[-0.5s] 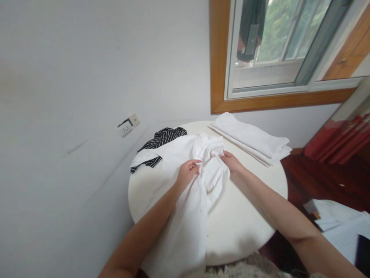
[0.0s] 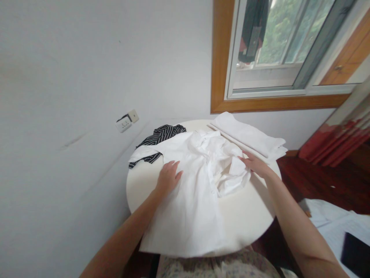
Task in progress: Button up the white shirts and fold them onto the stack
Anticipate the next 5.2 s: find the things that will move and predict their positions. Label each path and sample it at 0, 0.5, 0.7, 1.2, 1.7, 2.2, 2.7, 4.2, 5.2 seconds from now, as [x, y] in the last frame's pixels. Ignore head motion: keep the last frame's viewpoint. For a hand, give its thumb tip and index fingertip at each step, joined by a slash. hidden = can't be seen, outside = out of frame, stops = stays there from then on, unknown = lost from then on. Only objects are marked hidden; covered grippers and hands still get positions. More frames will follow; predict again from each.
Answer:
white button-up shirt: [198, 181] [195, 184] [195, 185] [197, 184] [204, 188] [203, 188] [199, 190] [206, 194] [211, 207]
left hand: [181, 172]/[180, 163] [171, 176]/[166, 172] [172, 177]/[168, 171] [160, 179]/[159, 170] [173, 181]/[175, 171] [185, 182]/[188, 174] [181, 183]/[185, 175] [197, 161]/[199, 155] [200, 171]/[195, 172]
right hand: [239, 157]/[240, 152] [228, 173]/[236, 157] [218, 168]/[228, 151] [237, 155]/[230, 139] [239, 161]/[234, 154] [215, 191]/[219, 191] [212, 192]/[214, 202] [213, 163]/[210, 159] [209, 169]/[208, 169]

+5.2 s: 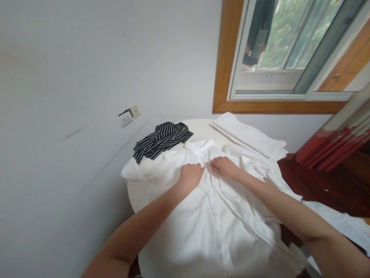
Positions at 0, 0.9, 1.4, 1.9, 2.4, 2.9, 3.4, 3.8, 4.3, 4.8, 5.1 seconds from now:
white button-up shirt: [213, 205] [210, 193] [209, 189] [210, 194] [209, 198] [211, 199] [209, 200] [208, 201] [206, 199] [209, 201] [210, 201]
left hand: [203, 169]/[198, 170] [197, 143]/[196, 143] [197, 148]/[198, 142] [198, 156]/[198, 150] [200, 153]/[202, 149] [208, 166]/[205, 155] unknown
right hand: [211, 167]/[210, 167] [207, 144]/[205, 142] [212, 148]/[209, 142] [207, 162]/[203, 160] [201, 167]/[201, 156] [216, 166]/[217, 160] [230, 154]/[226, 150] [221, 153]/[219, 150] [199, 166]/[198, 156] unknown

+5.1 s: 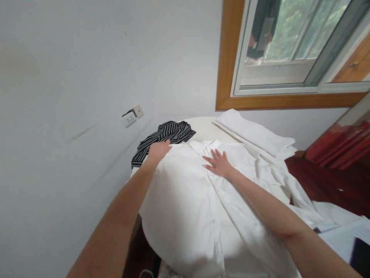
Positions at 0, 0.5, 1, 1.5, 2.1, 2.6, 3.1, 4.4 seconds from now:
white button-up shirt: [213, 201] [214, 201] [214, 200] [212, 197] [211, 195] [211, 195] [210, 192] [210, 190]
left hand: [170, 146]/[168, 145] [190, 160]/[188, 152] [197, 152]/[197, 144] [199, 152]/[199, 146] [198, 153]/[199, 148] [198, 153]/[199, 148] [197, 153]/[199, 148] [201, 150]/[201, 147]
right hand: [204, 166]/[203, 157] [204, 167]/[204, 157] [204, 167]/[204, 157] [207, 161]/[209, 151] [211, 164]/[211, 154] [211, 164]/[210, 154] [210, 164]/[210, 155] [209, 150]/[207, 147]

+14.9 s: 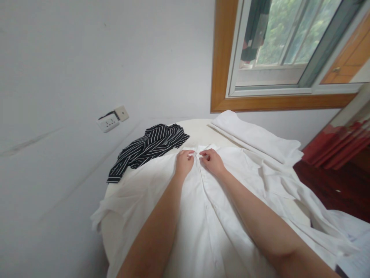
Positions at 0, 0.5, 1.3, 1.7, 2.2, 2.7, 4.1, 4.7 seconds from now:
white button-up shirt: [206, 208] [207, 209] [206, 209] [206, 209] [206, 211] [208, 210] [205, 203] [205, 200]
left hand: [191, 157]/[194, 152] [195, 158]/[196, 158] [191, 153]/[193, 155] [195, 159]/[196, 155] [186, 154]/[178, 149] [179, 156]/[176, 153] [192, 156]/[193, 152] [193, 160]/[196, 159]
right hand: [203, 158]/[200, 155] [203, 159]/[200, 156] [206, 158]/[200, 156] [218, 151]/[212, 149] [206, 156]/[213, 147] [224, 150]/[225, 148] [200, 157]/[198, 155] [198, 166]/[199, 163]

